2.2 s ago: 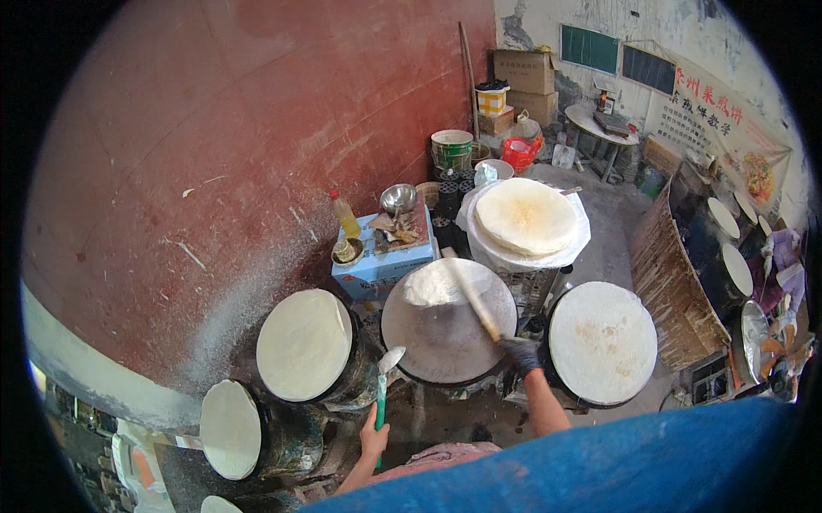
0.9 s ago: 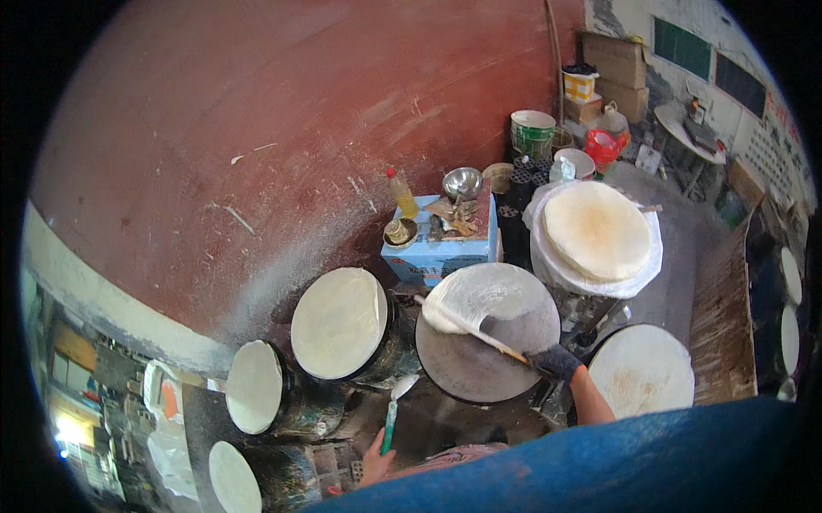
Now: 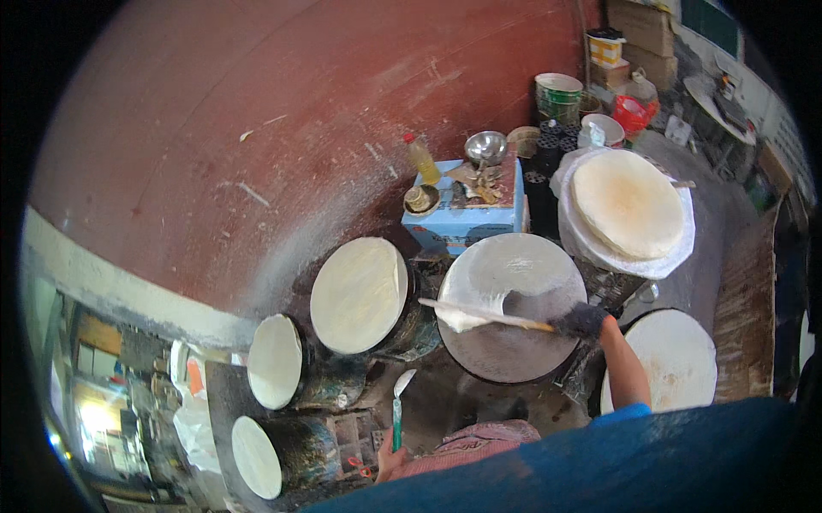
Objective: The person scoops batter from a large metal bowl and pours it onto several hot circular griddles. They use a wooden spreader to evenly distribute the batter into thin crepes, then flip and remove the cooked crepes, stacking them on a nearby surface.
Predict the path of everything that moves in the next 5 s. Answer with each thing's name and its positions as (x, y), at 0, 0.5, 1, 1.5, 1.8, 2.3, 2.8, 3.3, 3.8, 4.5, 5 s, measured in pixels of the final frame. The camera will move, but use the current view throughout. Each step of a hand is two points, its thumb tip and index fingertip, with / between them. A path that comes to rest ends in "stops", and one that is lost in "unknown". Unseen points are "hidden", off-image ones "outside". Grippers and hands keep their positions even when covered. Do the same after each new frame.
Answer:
metal ladle with green handle: (397, 404) (391, 415) (384, 419) (364, 420) (354, 430) (361, 433) (384, 431) (410, 432) (391, 425) (399, 398) (467, 361)
long wooden spreader: (491, 315) (498, 327) (515, 342) (472, 345) (529, 369) (500, 354) (521, 374) (571, 301) (574, 318) (533, 327) (529, 364)
left hand: (403, 450)/(391, 429) (401, 459)/(389, 437) (391, 462)/(381, 439) (369, 449)/(367, 430) (355, 459)/(361, 440) (358, 458)/(368, 441) (377, 454)/(390, 439) (403, 456)/(415, 440) (386, 453)/(395, 434) (395, 419)/(403, 407) (478, 377)/(473, 369)
right hand: (565, 327)/(564, 327) (585, 322)/(583, 319) (605, 344)/(600, 340) (496, 418)/(504, 410) (514, 432)/(521, 424) (513, 421)/(521, 414) (534, 424)/(538, 414) (577, 368)/(583, 363) (561, 380)/(560, 376) (566, 388)/(569, 379) (546, 427)/(553, 413)

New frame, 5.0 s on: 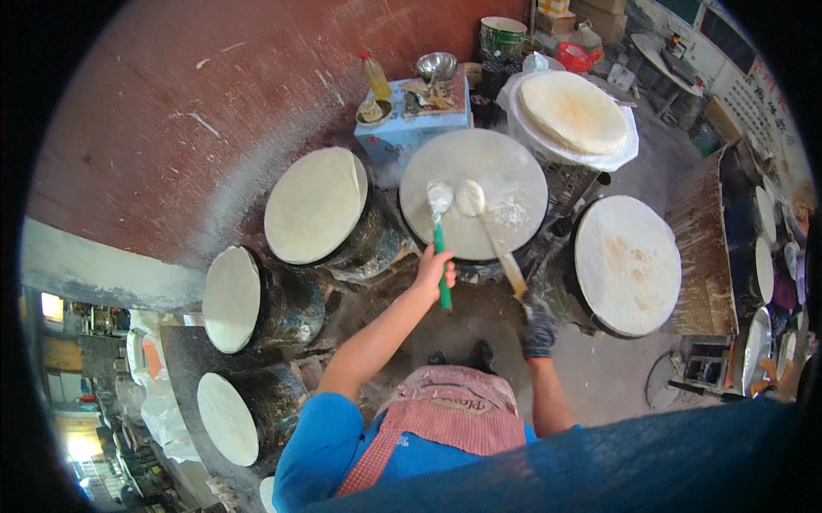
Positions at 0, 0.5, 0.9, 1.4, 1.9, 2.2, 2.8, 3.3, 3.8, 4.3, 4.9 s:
metal ladle with green handle: (439, 239) (405, 295) (398, 320) (481, 358) (483, 370) (479, 372) (437, 356) (442, 354) (440, 334) (442, 364) outside
long wooden spreader: (498, 246) (497, 271) (555, 255) (424, 371) (464, 386) (462, 390) (422, 374) (436, 377) (436, 362) (442, 384) outside
large round crepe with browned center: (628, 265) (628, 265) (628, 265) (628, 265) (628, 265) (630, 266) (659, 188) (592, 85) (573, 112) stops
left hand: (453, 253)/(445, 248) (402, 311)/(413, 302) (392, 337)/(405, 329) (468, 375)/(481, 378) (478, 391)/(488, 378) (475, 393)/(485, 380) (436, 377)/(442, 365) (448, 368)/(452, 355) (448, 346)/(454, 333) (454, 378)/(455, 365) outside
right hand: (527, 309)/(530, 295) (520, 325)/(526, 317) (552, 322)/(562, 319) (483, 405)/(482, 383) (621, 334)/(628, 310) (625, 331)/(623, 321) (697, 181)/(701, 181) (663, 95)/(657, 94) (606, 142)/(606, 144) (534, 213)/(530, 203) (404, 477)/(399, 469)

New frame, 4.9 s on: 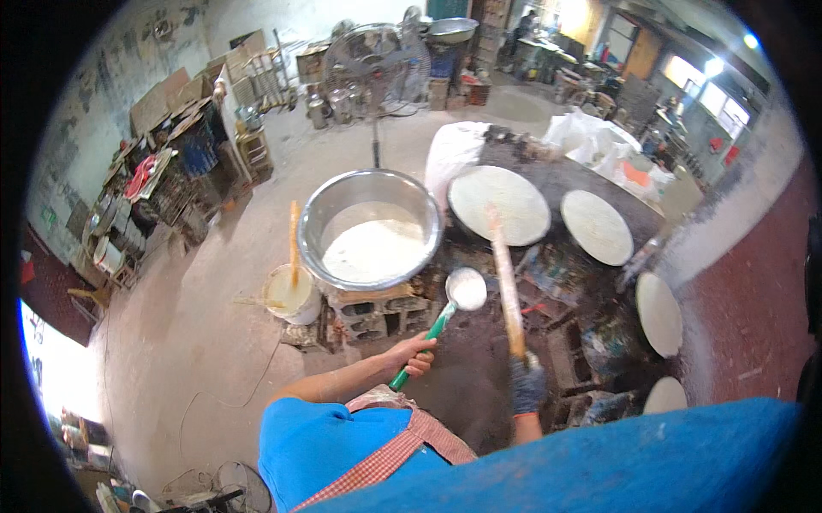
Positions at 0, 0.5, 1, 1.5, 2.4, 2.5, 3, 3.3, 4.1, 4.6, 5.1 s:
metal ladle with green handle: (439, 324) (350, 276) (360, 232) (324, 44) (326, 180) (335, 159) (479, 237) (502, 432) outside outside outside
long wooden spreader: (507, 289) (408, 258) (410, 262) (445, 79) (391, 224) (404, 205) (496, 322) (450, 477) outside outside outside
left hand: (434, 340)/(438, 337) (355, 286)/(351, 285) (361, 236)/(356, 241) (321, 54)/(326, 54) (322, 185)/(325, 187) (326, 179)/(332, 177) (448, 250)/(459, 247) (495, 432)/(486, 425) outside outside (496, 509)/outside
right hand: (517, 357)/(519, 355) (438, 279)/(449, 283) (437, 306)/(450, 304) (487, 150)/(504, 143) (419, 274)/(425, 274) (426, 284)/(432, 282) (446, 400)/(453, 405) (370, 498)/(368, 503) outside outside outside

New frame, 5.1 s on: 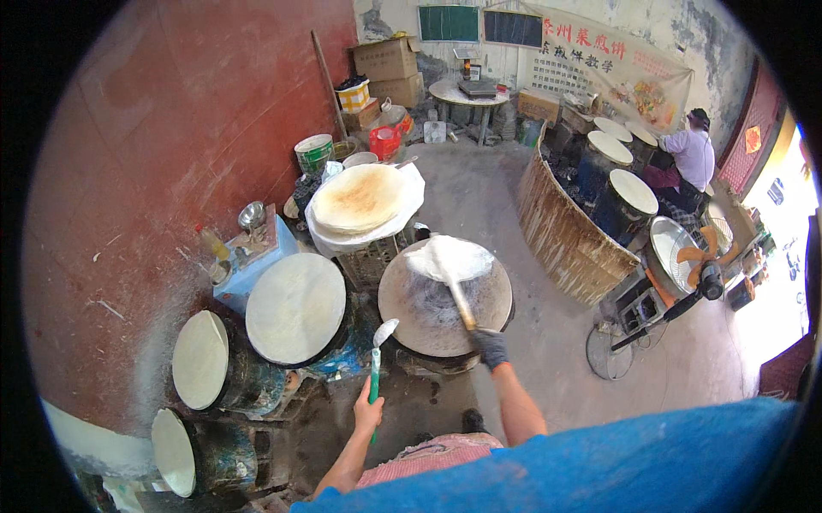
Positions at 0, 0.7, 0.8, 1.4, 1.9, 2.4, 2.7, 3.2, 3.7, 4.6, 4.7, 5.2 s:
metal ladle with green handle: (376, 368) (384, 377) (388, 376) (374, 404) (374, 415) (372, 427) (368, 436) (373, 449) (357, 455) (345, 473) (353, 468) (367, 452)
long wooden spreader: (453, 286) (445, 276) (438, 291) (443, 262) (425, 287) (421, 299) (415, 272) (412, 295) (514, 330) (474, 325) (427, 345) (483, 342)
left hand: (381, 401)/(369, 377) (396, 415)/(387, 393) (396, 412)/(390, 392) (390, 434)/(383, 418) (394, 442)/(386, 428) (394, 448)/(384, 433) (396, 459)/(384, 443) (397, 471)/(383, 457) (370, 483)/(364, 462) (360, 502)/(356, 478) (365, 498)/(361, 474) (380, 482)/(378, 459)
right hand: (478, 334)/(481, 333) (493, 311)/(493, 314) (492, 312)/(495, 317) (495, 285)/(494, 287) (487, 293)/(490, 297) (480, 291)/(479, 291) (473, 279)/(468, 277) (473, 278)/(469, 278) (560, 380)/(556, 384) (487, 382)/(491, 381) (479, 386)/(484, 382) (498, 376)/(501, 377)

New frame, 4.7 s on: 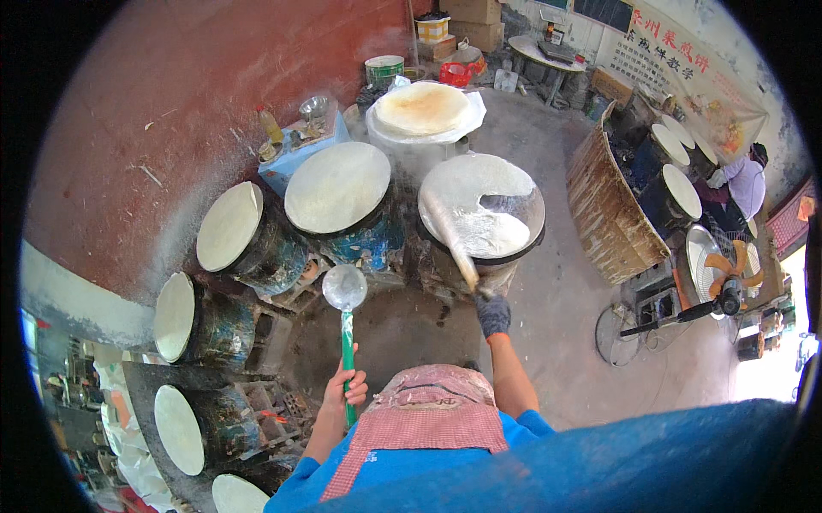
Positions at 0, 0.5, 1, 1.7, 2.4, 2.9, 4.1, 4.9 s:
metal ladle with green handle: (348, 337) (368, 323) (397, 320) (372, 315) (421, 236) (417, 262) (324, 324) (264, 375)
long wooden spreader: (453, 244) (506, 257) (523, 196) (489, 230) (503, 231) (478, 247) (397, 252) (277, 296)
left hand: (349, 371)/(354, 347) (370, 358)/(375, 335) (399, 353)/(399, 333) (375, 342)/(376, 324) (431, 257)/(423, 250) (424, 274)/(427, 267) (325, 333)/(332, 327) (278, 378)/(277, 370)
right hand: (492, 297)/(496, 298) (513, 293)/(514, 298) (541, 250)/(542, 250) (517, 286)/(518, 285) (539, 284)/(544, 281) (515, 312)/(523, 303) (431, 304)/(442, 299) (332, 289)/(332, 283)

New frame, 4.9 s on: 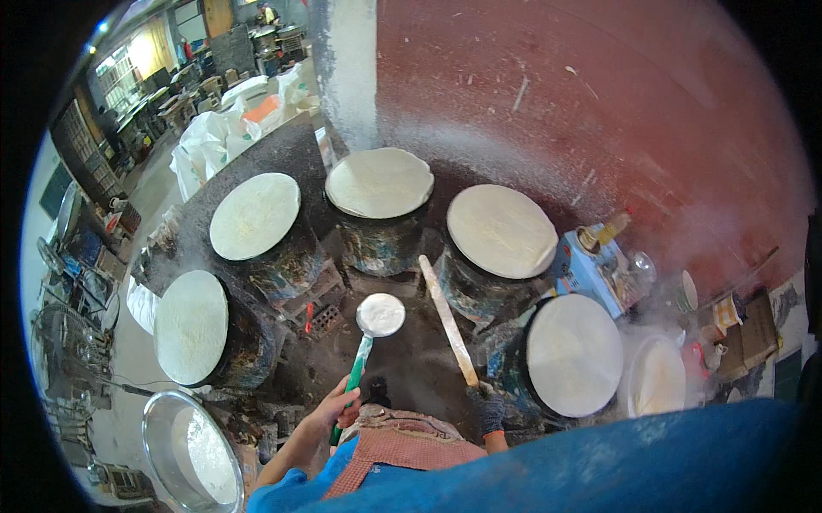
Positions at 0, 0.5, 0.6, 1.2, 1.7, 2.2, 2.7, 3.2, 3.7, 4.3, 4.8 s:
metal ladle with green handle: (361, 362) (334, 321) (333, 316) (386, 184) (380, 189) (374, 188) (339, 192) (322, 252) (298, 324) (241, 231) (234, 237)
long wooden spreader: (448, 322) (450, 248) (456, 239) (436, 208) (431, 196) (413, 203) (421, 197) (392, 234) (349, 261) (294, 221) (271, 229)
left hand: (365, 387)/(372, 374) (333, 332)/(339, 328) (333, 326)/(339, 322) (391, 190)/(386, 196) (387, 193)/(383, 196) (378, 193)/(375, 196) (331, 199)/(344, 197) (323, 267)/(329, 262) (300, 330)/(304, 330) (248, 231)/(247, 233) (236, 239)/(239, 245)
right hand: (474, 389)/(479, 383) (462, 307)/(469, 305) (466, 293)/(474, 291) (447, 254)/(450, 247) (444, 235)/(448, 236) (433, 242)/(434, 243) (432, 247)/(433, 242) (437, 272)/(434, 270) (402, 290)/(401, 284) (332, 246)/(331, 243) (312, 246)/(311, 244)

